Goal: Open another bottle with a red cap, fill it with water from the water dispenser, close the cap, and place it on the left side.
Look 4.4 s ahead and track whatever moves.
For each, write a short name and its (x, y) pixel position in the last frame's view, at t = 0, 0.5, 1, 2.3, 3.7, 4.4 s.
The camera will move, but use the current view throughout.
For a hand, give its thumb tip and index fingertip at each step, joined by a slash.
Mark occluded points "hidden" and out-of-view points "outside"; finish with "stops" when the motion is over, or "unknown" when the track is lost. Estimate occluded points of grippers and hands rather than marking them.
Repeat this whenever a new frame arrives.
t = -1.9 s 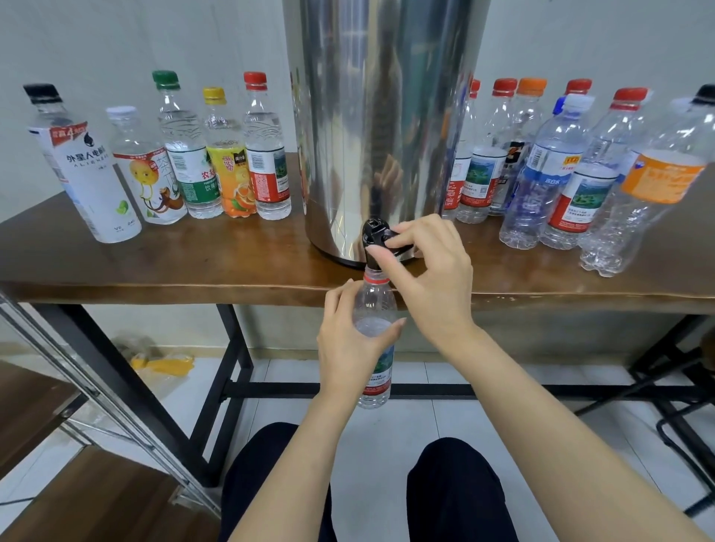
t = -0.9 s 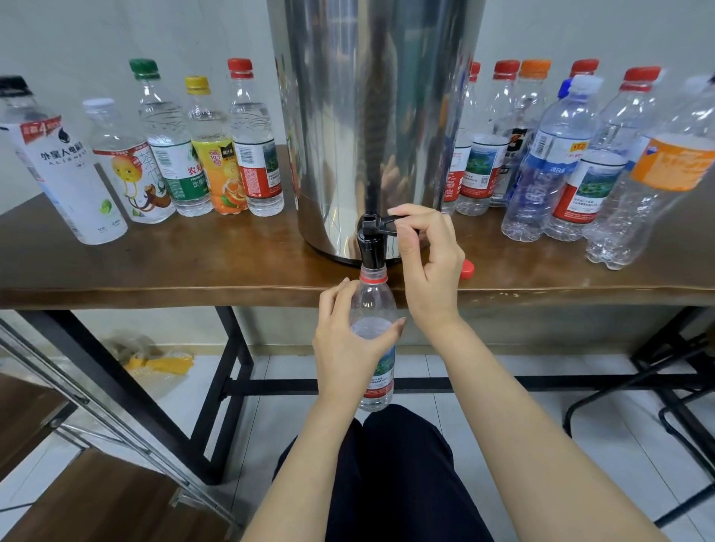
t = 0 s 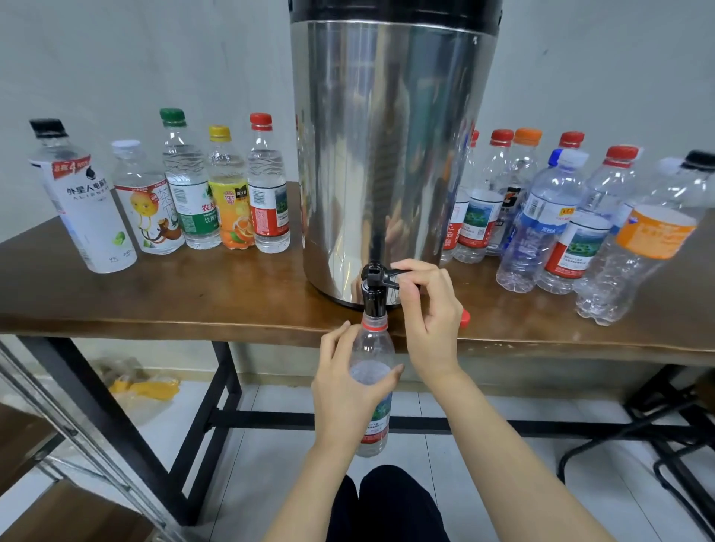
right hand: (407, 275)/(397, 277) (408, 275)/(395, 276) (408, 275)/(395, 277) (409, 276)/(396, 276) (407, 277)/(396, 271) (343, 434)/(372, 382)

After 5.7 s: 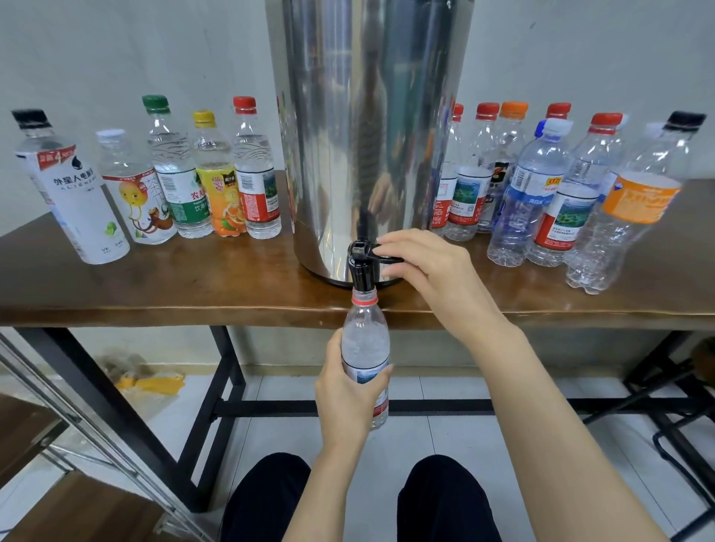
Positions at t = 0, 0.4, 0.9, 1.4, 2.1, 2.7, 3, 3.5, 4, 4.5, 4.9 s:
clear water bottle with red and green label: (366, 358) (367, 358) (365, 357) (361, 365) (284, 349) (202, 371) (187, 370) (93, 207) (130, 190) (136, 196) (136, 196)
red bottle cap: hidden hidden hidden (448, 290) (281, 244) (155, 291) (135, 289) (27, 94) (97, 111) stops
black dispenser tap lever: (380, 255) (376, 257) (356, 227) stops
left hand: (392, 370)/(352, 327) (394, 369)/(354, 326) (390, 371)/(352, 327) (387, 382)/(349, 338) (323, 375)/(273, 320) (245, 387)/(183, 334) (230, 385)/(167, 336) (140, 205)/(64, 172) (162, 198)/(95, 168) (172, 255)/(130, 230) (210, 260)/(215, 239)
right hand: (391, 264)/(378, 251) (391, 269)/(371, 251) (345, 233)/(343, 222) (439, 296)/(443, 275) (297, 256)/(265, 230) (162, 302)/(175, 279) (164, 301)/(142, 270) (214, 262)/(221, 241) (220, 282)/(224, 274) (217, 272)/(223, 267) (248, 266)/(242, 255)

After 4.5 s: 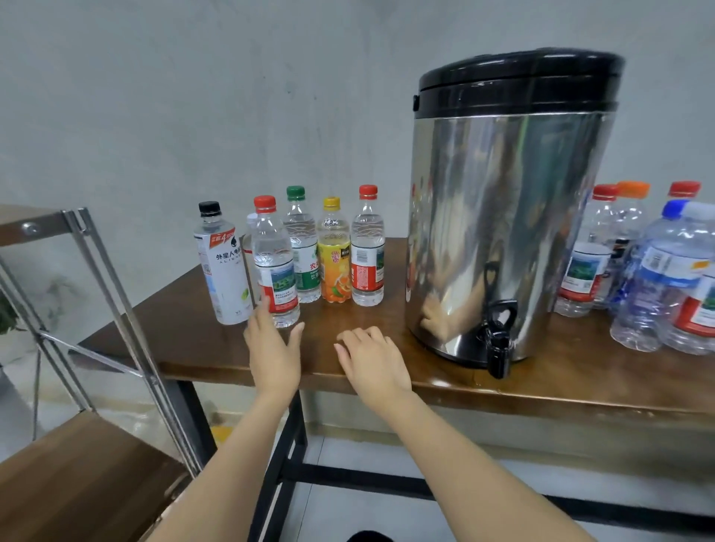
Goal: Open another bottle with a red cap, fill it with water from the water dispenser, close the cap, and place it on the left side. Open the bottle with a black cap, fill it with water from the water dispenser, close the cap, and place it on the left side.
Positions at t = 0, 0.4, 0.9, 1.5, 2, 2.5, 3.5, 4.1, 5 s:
clear Fanta bottle with orange label: outside outside outside outside outside outside (606, 422) (553, 436) (551, 450)
black bottle cap: outside outside outside outside outside outside (678, 315) (628, 355) (635, 373)
left hand: (299, 323)/(267, 298) (362, 339)/(365, 319) (616, 338)/(612, 315) (633, 330)/(613, 312) (639, 335)/(622, 318) (641, 341)/(639, 324) (653, 470)/(591, 374) (596, 488)/(556, 403) (588, 497)/(552, 414)
right hand: (339, 342)/(340, 335) (396, 347)/(385, 333) (662, 336)/(653, 313) outside outside outside (672, 326)/(647, 285) (605, 354)/(582, 328) (594, 370)/(600, 319)

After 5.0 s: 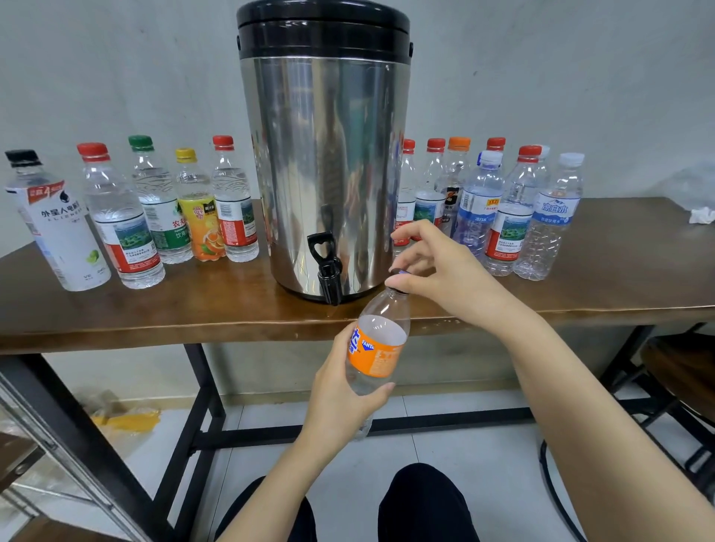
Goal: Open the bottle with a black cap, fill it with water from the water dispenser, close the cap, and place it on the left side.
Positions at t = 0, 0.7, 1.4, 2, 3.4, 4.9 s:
clear Fanta bottle with orange label: (374, 355) (350, 383) (335, 378) (336, 367) stops
black bottle cap: (400, 276) (392, 286) (395, 303) hidden hidden hidden
black dispenser tap lever: (322, 247) (322, 247) (322, 247) (322, 247) (337, 272) (341, 267)
left hand: (394, 384)/(368, 324) (375, 393)/(347, 358) (360, 384)/(324, 346) (362, 363)/(323, 332) (363, 367)/(322, 322) (363, 366)/(316, 324)
right hand: (384, 281)/(390, 240) (381, 294)/(382, 270) (379, 302)/(383, 277) (337, 246)/(336, 204) (315, 286)/(344, 280) (349, 268)/(350, 269)

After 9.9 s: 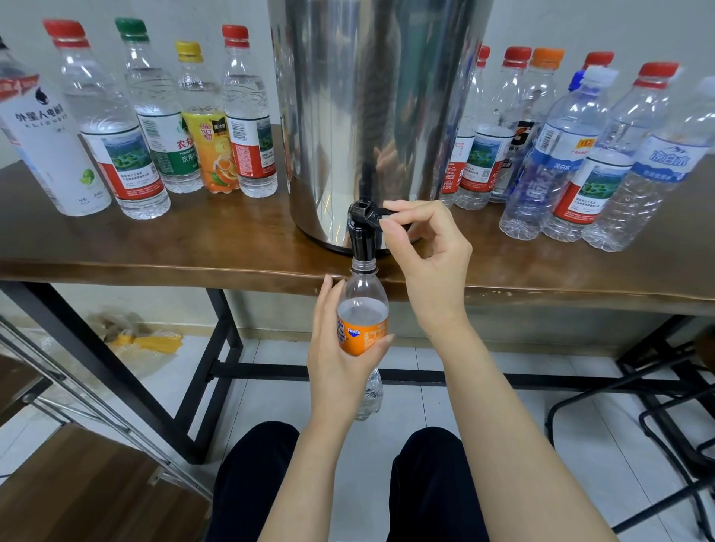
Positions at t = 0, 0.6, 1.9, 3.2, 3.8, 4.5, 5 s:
clear Fanta bottle with orange label: (363, 339) (363, 338) (362, 338) (361, 354) (293, 336) (217, 349) (208, 355)
black bottle cap: hidden hidden hidden (436, 257) (306, 209) (206, 227) (201, 243)
black dispenser tap lever: (380, 217) (380, 217) (358, 187) (356, 189) hidden hidden hidden
left hand: (392, 336)/(342, 279) (394, 335)/(343, 279) (394, 336)/(345, 279) (392, 354)/(346, 294) (338, 340)/(281, 259) (269, 353)/(198, 264) (258, 359)/(189, 279)
right hand: (386, 218)/(391, 215) (388, 217)/(391, 216) (340, 167)/(341, 179) (422, 262)/(415, 252) (310, 221)/(273, 197) (190, 239)/(171, 219) (193, 259)/(175, 240)

